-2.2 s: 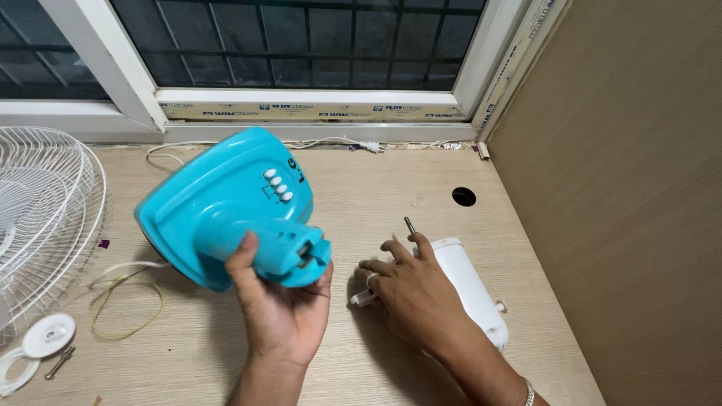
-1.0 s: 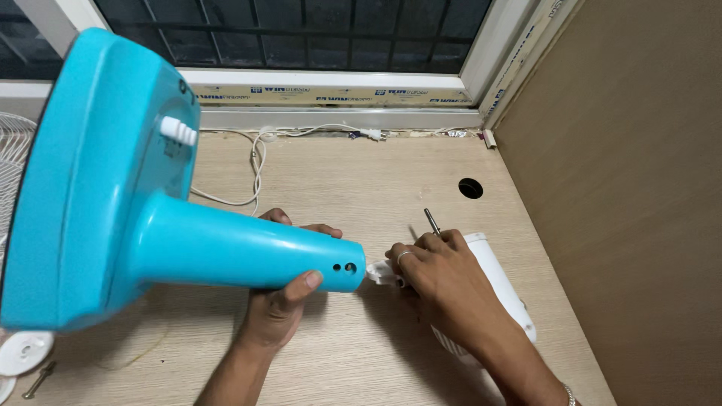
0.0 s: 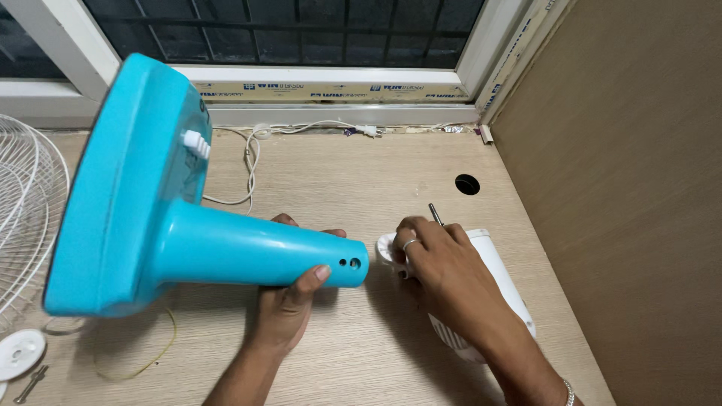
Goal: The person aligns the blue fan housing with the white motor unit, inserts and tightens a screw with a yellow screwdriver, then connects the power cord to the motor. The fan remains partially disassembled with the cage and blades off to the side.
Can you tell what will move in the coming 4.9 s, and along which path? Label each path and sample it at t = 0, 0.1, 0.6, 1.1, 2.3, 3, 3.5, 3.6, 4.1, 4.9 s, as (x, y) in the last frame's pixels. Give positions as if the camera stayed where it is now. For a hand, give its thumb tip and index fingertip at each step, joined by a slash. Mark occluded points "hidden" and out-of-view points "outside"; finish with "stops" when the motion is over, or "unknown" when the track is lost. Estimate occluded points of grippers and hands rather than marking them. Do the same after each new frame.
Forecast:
blue fan base housing: (169, 229) (180, 231) (193, 248) (195, 267) (190, 268) (198, 271) (195, 258) (195, 259) (184, 262) (192, 267)
left hand: (329, 267)/(302, 226) (331, 264)/(305, 226) (344, 266)/(314, 227) (361, 280)/(327, 238) (358, 281)/(325, 244) (356, 283)/(342, 245) (349, 283)/(336, 243) (349, 285)/(336, 245) (345, 284)/(331, 243) (354, 286)/(340, 245)
right hand: (405, 280)/(398, 249) (406, 289)/(400, 247) (397, 293)/(387, 234) (410, 297)/(385, 237) (386, 302)/(383, 241) (400, 296)/(386, 247) (405, 310)/(383, 247) (404, 308)/(384, 250) (396, 304)/(386, 244) (390, 306)/(385, 250)

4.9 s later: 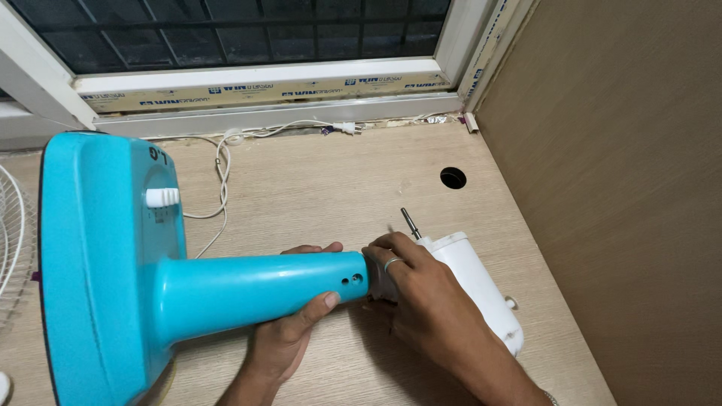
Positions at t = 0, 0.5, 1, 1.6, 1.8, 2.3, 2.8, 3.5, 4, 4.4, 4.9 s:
blue fan base housing: (156, 291) (116, 270) (156, 209) (149, 236) (127, 247) (141, 273) (170, 291) (184, 282) (184, 280) (187, 279) (192, 294)
white fan motor unit: (469, 293) (472, 292) (472, 294) (469, 294) (470, 292) (472, 292) (476, 293) (474, 294) (474, 295) (446, 302) (449, 306)
left hand: (333, 296)/(319, 251) (286, 276)/(253, 231) (277, 260)/(271, 236) (303, 283)/(269, 246) (295, 268)/(266, 253) (305, 276)/(269, 262) (342, 284)/(311, 267) (330, 275)/(329, 260) (329, 273)/(336, 261) stops
right hand: (372, 314)/(363, 255) (372, 310)/(366, 246) (369, 311)/(365, 246) (372, 310)/(363, 243) (371, 309)/(363, 245) (373, 309)/(367, 246) (386, 312)/(371, 248) (382, 304)/(374, 236) (372, 308)/(361, 229) (408, 339)/(410, 233) (432, 309)/(461, 224)

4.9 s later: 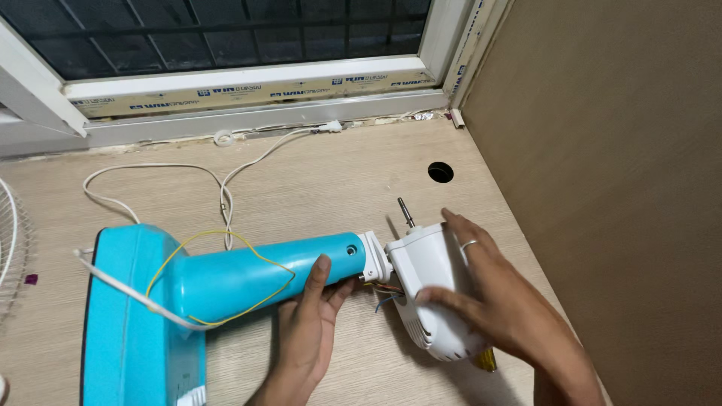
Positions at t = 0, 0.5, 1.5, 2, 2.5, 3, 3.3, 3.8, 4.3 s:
white fan motor unit: (438, 290) (425, 310) stops
metal bolt: hidden outside outside outside outside (359, 302) (372, 263) (362, 273) (361, 282)
small metal nut: hidden hidden hidden hidden hidden (346, 316) (350, 298) (354, 276) (353, 283)
left hand: (322, 262)/(332, 252) (318, 271)/(334, 270) outside outside outside (368, 323)/(352, 306) (374, 274)/(358, 269) (367, 279)/(349, 266) (368, 290)/(351, 274)
right hand: (422, 295)/(446, 214) (454, 248)/(477, 200) outside outside outside (383, 303)/(370, 284) (387, 261)/(379, 251) (381, 268)/(375, 261) (381, 278)/(375, 268)

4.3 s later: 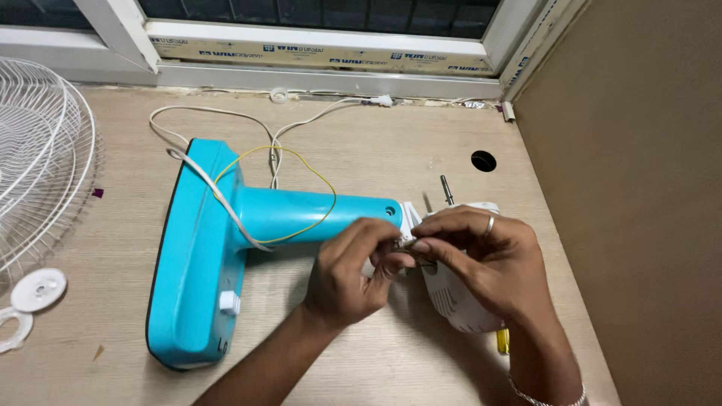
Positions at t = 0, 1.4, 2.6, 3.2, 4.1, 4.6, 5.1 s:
metal bolt: (407, 244) (419, 246) (411, 246) (418, 250) (427, 245) (438, 235) (442, 193)
left hand: (414, 252)/(400, 232) (403, 251)/(411, 240) (396, 234)/(405, 267) (398, 233)/(417, 280) (422, 252)/(426, 249) (390, 235)/(410, 256) (391, 243)/(403, 246)
right hand: (428, 243)/(424, 231) (432, 250)/(428, 234) (433, 252)/(423, 241) (444, 254)/(427, 237) (453, 251)/(436, 240) (457, 242)/(450, 227) (461, 195)/(447, 182)

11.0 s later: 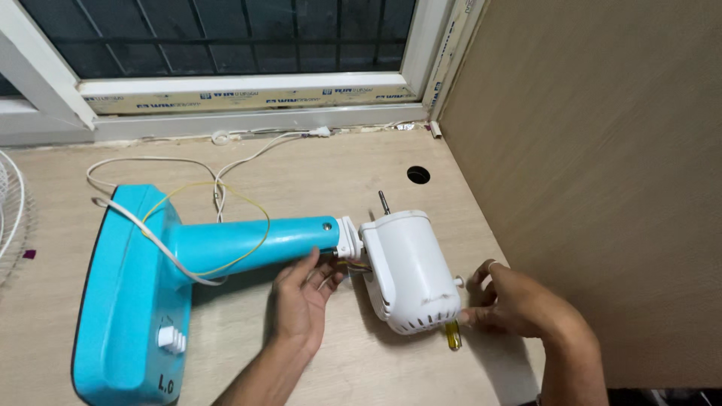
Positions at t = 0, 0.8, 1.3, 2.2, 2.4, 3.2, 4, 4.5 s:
yellow screwdriver: (452, 335) (515, 196) (320, 165) (326, 183) (327, 183) (318, 181) stops
left hand: (312, 249)/(324, 246) (304, 234)/(324, 240) (304, 234)/(319, 238) (307, 236)/(321, 240) stops
right hand: (469, 317)/(474, 287) (526, 210)/(531, 206) (332, 173)/(326, 152) (333, 201)/(330, 166) (333, 202)/(330, 167) (336, 187)/(313, 158) (339, 185)/(314, 160) (336, 193)/(316, 177)

